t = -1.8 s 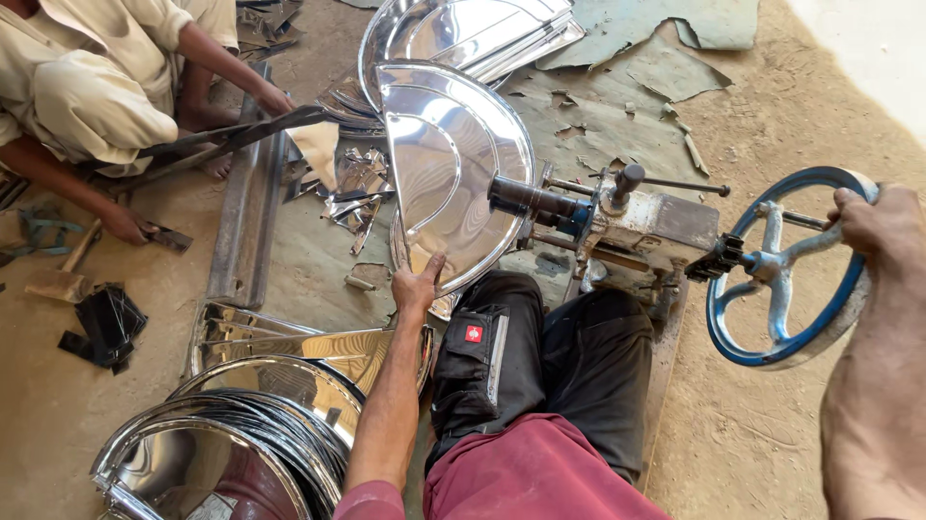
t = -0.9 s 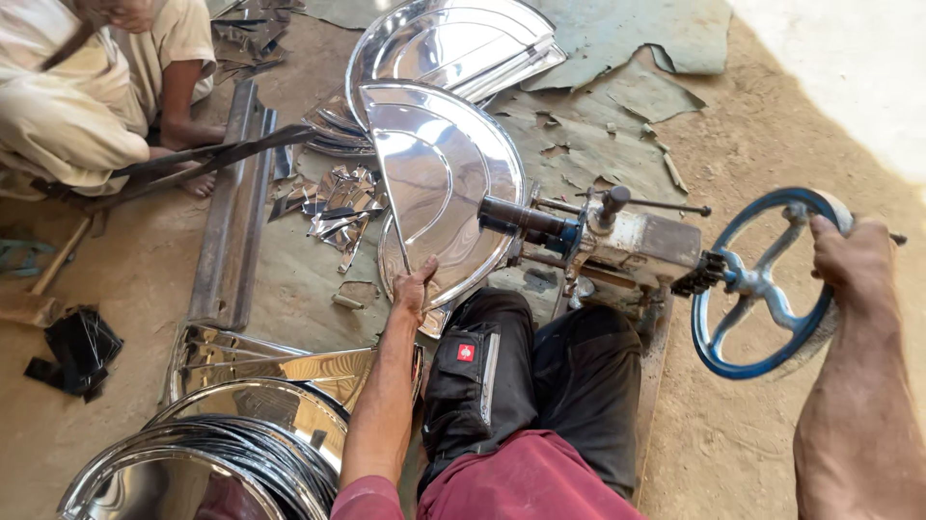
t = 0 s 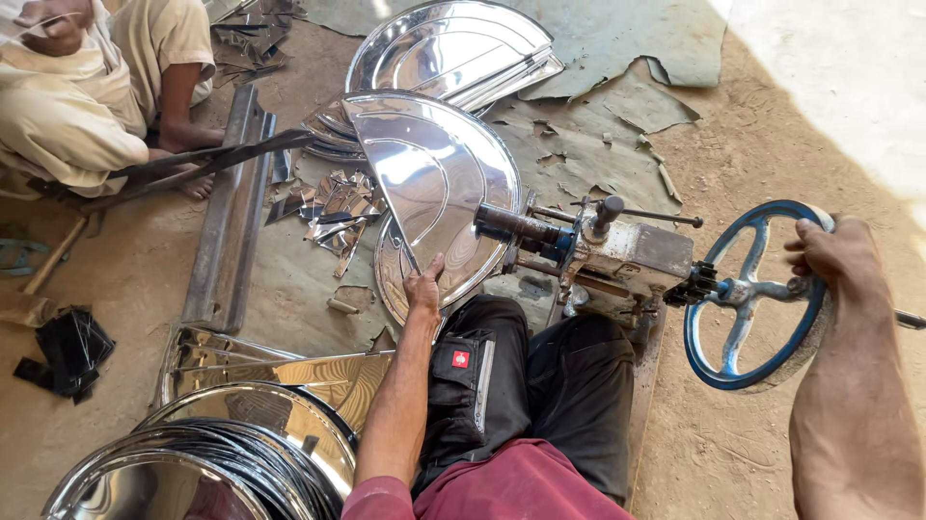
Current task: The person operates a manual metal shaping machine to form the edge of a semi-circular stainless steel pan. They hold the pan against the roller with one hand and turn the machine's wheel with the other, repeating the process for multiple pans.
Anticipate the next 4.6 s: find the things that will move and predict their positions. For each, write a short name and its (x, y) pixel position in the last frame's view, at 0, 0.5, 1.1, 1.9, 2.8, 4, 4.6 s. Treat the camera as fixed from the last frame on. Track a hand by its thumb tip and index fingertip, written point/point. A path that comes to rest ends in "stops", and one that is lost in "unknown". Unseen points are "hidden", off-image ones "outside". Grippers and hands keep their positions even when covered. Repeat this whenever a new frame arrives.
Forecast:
semi-circular stainless steel pan: (437, 188) (432, 174) (427, 174) (428, 173) (416, 167) (400, 162) (406, 172)
metal screw lever with ball end: (654, 215) (654, 215) (654, 215) (654, 215) (654, 215) (626, 189) (646, 215)
left hand: (440, 254)/(436, 253) (453, 238)/(447, 250) (441, 222)/(444, 244) (407, 194)/(402, 195) (413, 196)/(406, 199) (451, 203)/(433, 189) (452, 209)/(430, 192)
right hand: (803, 220)/(818, 225) (780, 325)/(806, 333) (805, 245)/(811, 254) (807, 231)/(824, 242) (817, 222)/(837, 233) (624, 143)/(621, 162) (618, 205)/(653, 255)

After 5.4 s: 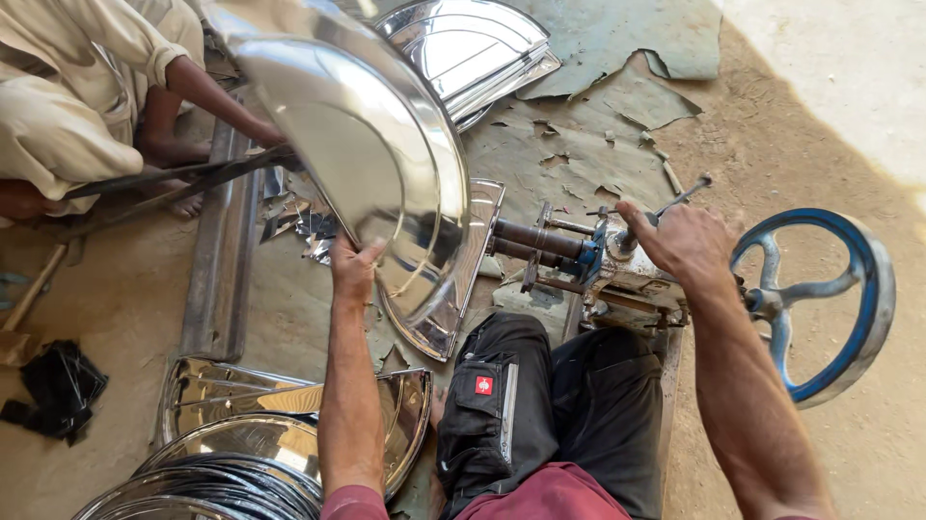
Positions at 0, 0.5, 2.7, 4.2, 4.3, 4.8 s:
semi-circular stainless steel pan: (369, 152) (446, 247) (459, 194) stops
semi-circular stainless steel pan: hidden hidden outside (349, 297) (356, 289) (374, 258)
metal screw lever with ball end: (677, 201) (663, 195) hidden (660, 187) stops
left hand: (382, 239)/(370, 219) (412, 258)/(402, 257) outside (294, 349)/(246, 362) (298, 332)/(250, 342) (296, 277)/(255, 261)
right hand: (630, 211)/(669, 250) (628, 214)/(661, 224) (604, 191)/(624, 204) (436, 308)/(428, 299) (451, 302)/(441, 300) (666, 193)/(666, 179)

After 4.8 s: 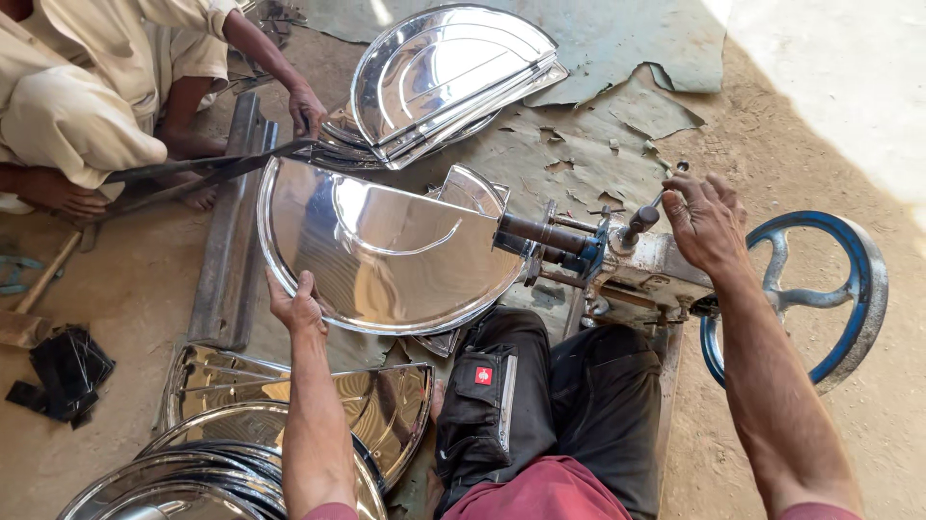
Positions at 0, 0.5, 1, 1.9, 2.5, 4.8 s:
semi-circular stainless steel pan: (383, 253) (385, 259) (392, 262) (393, 271) stops
metal screw lever with ball end: (664, 192) (669, 195) (628, 253) (649, 256) (644, 187) (675, 254)
left hand: (308, 268)/(270, 251) (316, 284)/(280, 273) (320, 286)/(280, 275) (326, 302)/(289, 289) (314, 302)/(282, 296) (291, 273)/(295, 287)
right hand: (667, 193)/(668, 181) (662, 227)/(666, 189) (623, 309)/(624, 274) (648, 315)/(638, 286) (626, 148)/(631, 157) (828, 253)/(848, 260)

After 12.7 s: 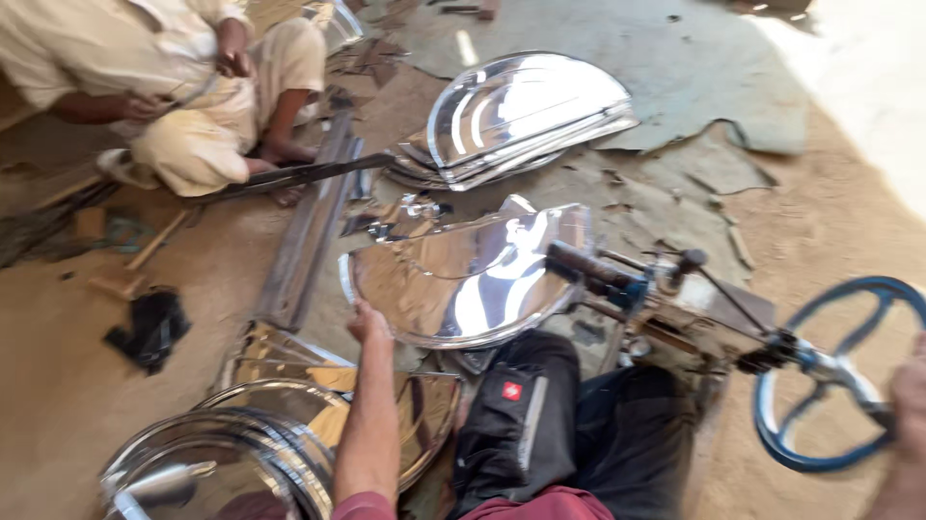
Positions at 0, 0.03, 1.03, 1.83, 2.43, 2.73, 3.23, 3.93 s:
semi-circular stainless steel pan: (466, 277) (467, 279) (480, 277) (487, 269) (486, 267) (489, 266) (500, 266) (501, 259)
left hand: (354, 291)/(375, 307) (356, 294)/(377, 308) (368, 305)/(384, 310) (367, 307)/(385, 313) (362, 304)/(377, 316) (365, 306)/(382, 314) (402, 285)/(375, 287) (410, 291)/(392, 299)

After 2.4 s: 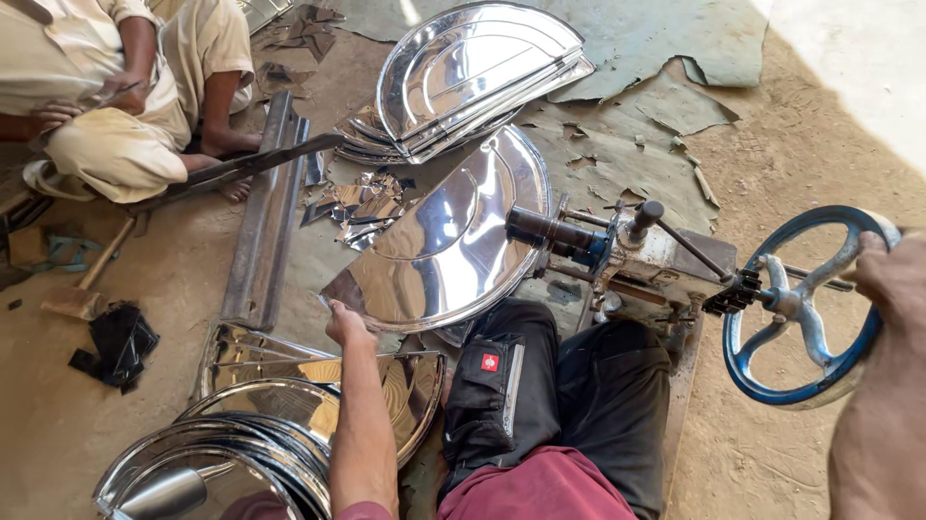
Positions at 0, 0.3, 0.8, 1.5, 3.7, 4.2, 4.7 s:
semi-circular stainless steel pan: (451, 238) (454, 237) (465, 235) (466, 228) (465, 214) stops
left hand: (328, 294)/(347, 303) (331, 295)/(352, 300) (367, 269)/(339, 274) (376, 273)/(359, 284) (502, 313)/(496, 297) (382, 276)/(375, 283) (396, 286)/(384, 292)
right hand: (861, 245)/(885, 249) (877, 282)/(891, 285) (869, 261)/(895, 273) (851, 353)/(881, 358) (852, 231)/(850, 252) unknown

